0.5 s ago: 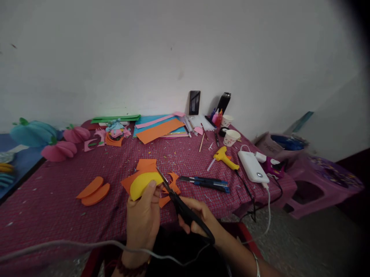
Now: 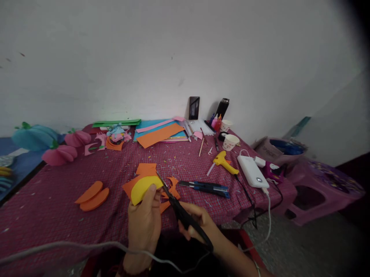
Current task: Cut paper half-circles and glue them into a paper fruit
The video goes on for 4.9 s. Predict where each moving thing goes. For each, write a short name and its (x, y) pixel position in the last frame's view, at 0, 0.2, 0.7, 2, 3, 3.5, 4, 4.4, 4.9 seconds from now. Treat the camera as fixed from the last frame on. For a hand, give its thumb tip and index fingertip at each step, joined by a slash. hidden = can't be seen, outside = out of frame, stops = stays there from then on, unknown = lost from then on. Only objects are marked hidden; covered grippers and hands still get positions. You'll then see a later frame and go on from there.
black-handled scissors: (180, 210) (181, 210) (181, 209) (181, 211) (182, 210) (182, 211) (183, 212) (189, 211) (191, 210)
yellow paper half-circle: (145, 187) (146, 186) (146, 186) (148, 188) (150, 188) (149, 187) (146, 187) (154, 186) (161, 188)
folded orange paper cut to a half-circle: (139, 181) (139, 180) (138, 182) (142, 180) (144, 180) (145, 179) (144, 177) (156, 177) (161, 178)
left hand: (158, 184)/(152, 183) (157, 185)/(151, 183) (159, 185)/(151, 184) (160, 189)/(153, 186) (162, 189)/(154, 185) (162, 190)/(155, 190) (158, 189)/(154, 190) (166, 188)/(162, 189) (172, 190)/(168, 191)
right hand: (187, 236)/(172, 204) (185, 232)/(172, 203) (186, 231)/(173, 205) (188, 232)/(172, 203) (186, 227)/(174, 203) (189, 232)/(175, 205) (190, 234)/(178, 207) (197, 236)/(180, 206) (204, 230)/(182, 208)

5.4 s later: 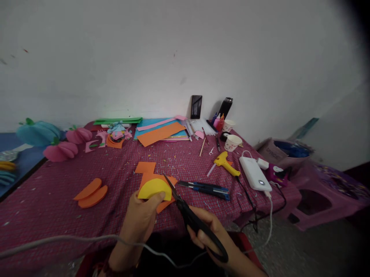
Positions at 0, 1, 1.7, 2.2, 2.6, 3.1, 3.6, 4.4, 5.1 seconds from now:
black-handled scissors: (188, 214) (191, 217) (192, 219) (193, 217) (193, 219) (194, 219) (196, 219) (205, 219) (207, 224)
yellow paper half-circle: (156, 189) (154, 190) (156, 191) (165, 205) (164, 205) (165, 206) (165, 208) (168, 213) (163, 224)
folded orange paper cut to a half-circle: (156, 178) (158, 180) (159, 179) (164, 190) (164, 190) (164, 190) (165, 191) (171, 194) (167, 205)
left hand: (167, 192)/(165, 191) (162, 198)/(164, 192) (161, 202)/(165, 198) (164, 214)/(168, 211) (162, 217)/(166, 214) (163, 218)/(166, 214) (163, 221)/(167, 217) (165, 226)/(170, 226) (156, 236)/(164, 230)
right hand: (201, 238)/(180, 212) (205, 245)/(184, 218) (208, 250)/(184, 230) (208, 245)/(183, 216) (208, 249)/(183, 214) (210, 243)/(183, 213) (210, 244)/(185, 215) (223, 249)/(195, 217) (225, 258)/(197, 221)

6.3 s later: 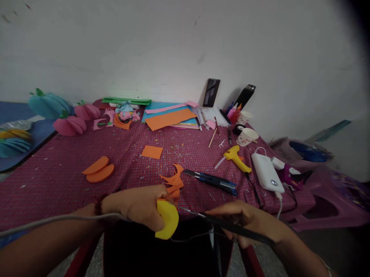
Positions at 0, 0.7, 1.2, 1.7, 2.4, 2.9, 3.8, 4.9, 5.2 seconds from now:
black-handled scissors: (220, 222) (216, 217) (217, 218) (215, 217) (213, 215) (216, 218) (213, 216) (189, 141) (189, 141)
yellow paper half-circle: (168, 219) (170, 224) (170, 224) (170, 221) (170, 219) (169, 220) (169, 225) (145, 156) (148, 158)
left hand: (158, 229)/(160, 224) (163, 239)/(168, 233) (159, 233)/(165, 230) (160, 233)/(167, 228) (160, 231)/(164, 226) (159, 230)/(168, 224) (157, 235)/(161, 229) (155, 159)/(152, 158) (160, 161)/(158, 157)
right hand: (238, 258)/(206, 215) (236, 253)/(203, 212) (231, 249)/(202, 213) (230, 247)/(202, 212) (225, 243)/(200, 212) (231, 246)/(203, 212) (224, 242)/(201, 213) (168, 157)/(166, 155) (157, 157)/(164, 159)

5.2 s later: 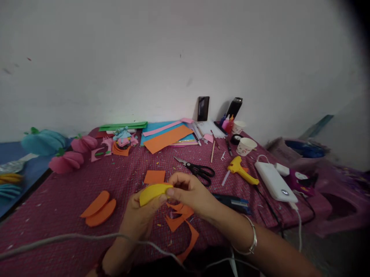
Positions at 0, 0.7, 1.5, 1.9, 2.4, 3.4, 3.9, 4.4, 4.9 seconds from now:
black-handled scissors: (195, 169) (195, 169) (195, 169) (195, 169) (193, 170) (210, 233) (218, 229) (216, 225) (213, 223)
yellow paper half-circle: (155, 192) (163, 193) (160, 207) (155, 206) (142, 202) (163, 210) (171, 208) (172, 207) (170, 205)
left hand: (168, 193)/(165, 188) (161, 197)/(158, 187) (172, 206)/(171, 210) (163, 204)/(159, 200) (147, 200)/(146, 199) (174, 207)/(171, 201) (183, 205)/(179, 200) (183, 202)/(179, 197) (180, 201)/(178, 197)
right hand: (166, 192)/(172, 191) (172, 189)/(178, 193) (167, 207)/(173, 207) (185, 178)/(181, 174) (202, 177)/(197, 169) (229, 253)/(194, 218) (233, 253)/(203, 219) (227, 247)/(204, 216) (231, 247)/(202, 220)

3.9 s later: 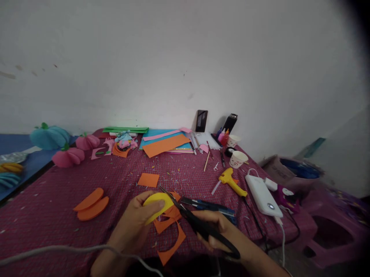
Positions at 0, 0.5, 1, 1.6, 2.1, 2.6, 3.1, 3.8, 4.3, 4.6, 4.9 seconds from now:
black-handled scissors: (195, 222) (196, 221) (193, 219) (194, 219) (195, 220) (196, 223) (190, 180) (189, 176) stops
yellow paper half-circle: (159, 204) (159, 203) (158, 201) (158, 203) (159, 203) (157, 204) (144, 202) (145, 206) (148, 205) (151, 201) (156, 193)
left hand: (169, 202)/(167, 199) (169, 200)/(167, 196) (167, 198)/(166, 195) (168, 200)/(166, 197) (167, 202)/(166, 200) (166, 203)/(165, 201) (149, 191)/(154, 199) (152, 195)/(151, 212) (154, 197)/(153, 214) (151, 191)/(158, 208) (144, 189)/(162, 197)
right hand: (207, 247)/(187, 218) (205, 245)/(188, 217) (206, 242)/(186, 219) (200, 241)/(185, 220) (206, 244)/(187, 219) (204, 245)/(188, 221) (197, 187)/(190, 177) (151, 198)/(149, 194) (153, 202)/(150, 195) (155, 199)/(157, 200) (159, 192)/(162, 195)

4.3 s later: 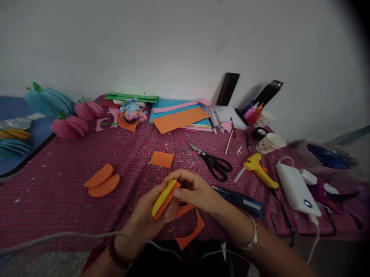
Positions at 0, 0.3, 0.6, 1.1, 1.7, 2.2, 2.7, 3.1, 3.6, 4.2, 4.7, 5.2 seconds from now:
yellow paper half-circle: (164, 196) (167, 190) (173, 180) (177, 171) (190, 158) (192, 159) (191, 162) (184, 171) (182, 172) (187, 170) (189, 166) (184, 176)
folded orange paper cut to a half-circle: (168, 201) (169, 205) (174, 199) (172, 195) (114, 183) (98, 176) stops
small orange paper rectangle: (162, 159) (162, 159) (162, 159) (162, 159) (162, 159) (166, 154) (170, 148) (183, 160) (184, 160) (179, 152) (178, 156) (183, 162)
left hand: (171, 184)/(171, 208) (167, 178)/(176, 199) (158, 174)/(180, 185) (167, 193)/(160, 197) (127, 177)/(132, 167) unknown
right hand: (171, 194)/(167, 184) (172, 188)/(175, 189) (177, 180)/(180, 183) (183, 171)/(184, 174) (192, 151)/(193, 155) (197, 152)/(198, 158) (196, 154)/(196, 160) (188, 163)/(190, 169) (185, 165)/(189, 173) (192, 169)/(190, 171) (194, 165)/(191, 169) (183, 169)/(186, 173)

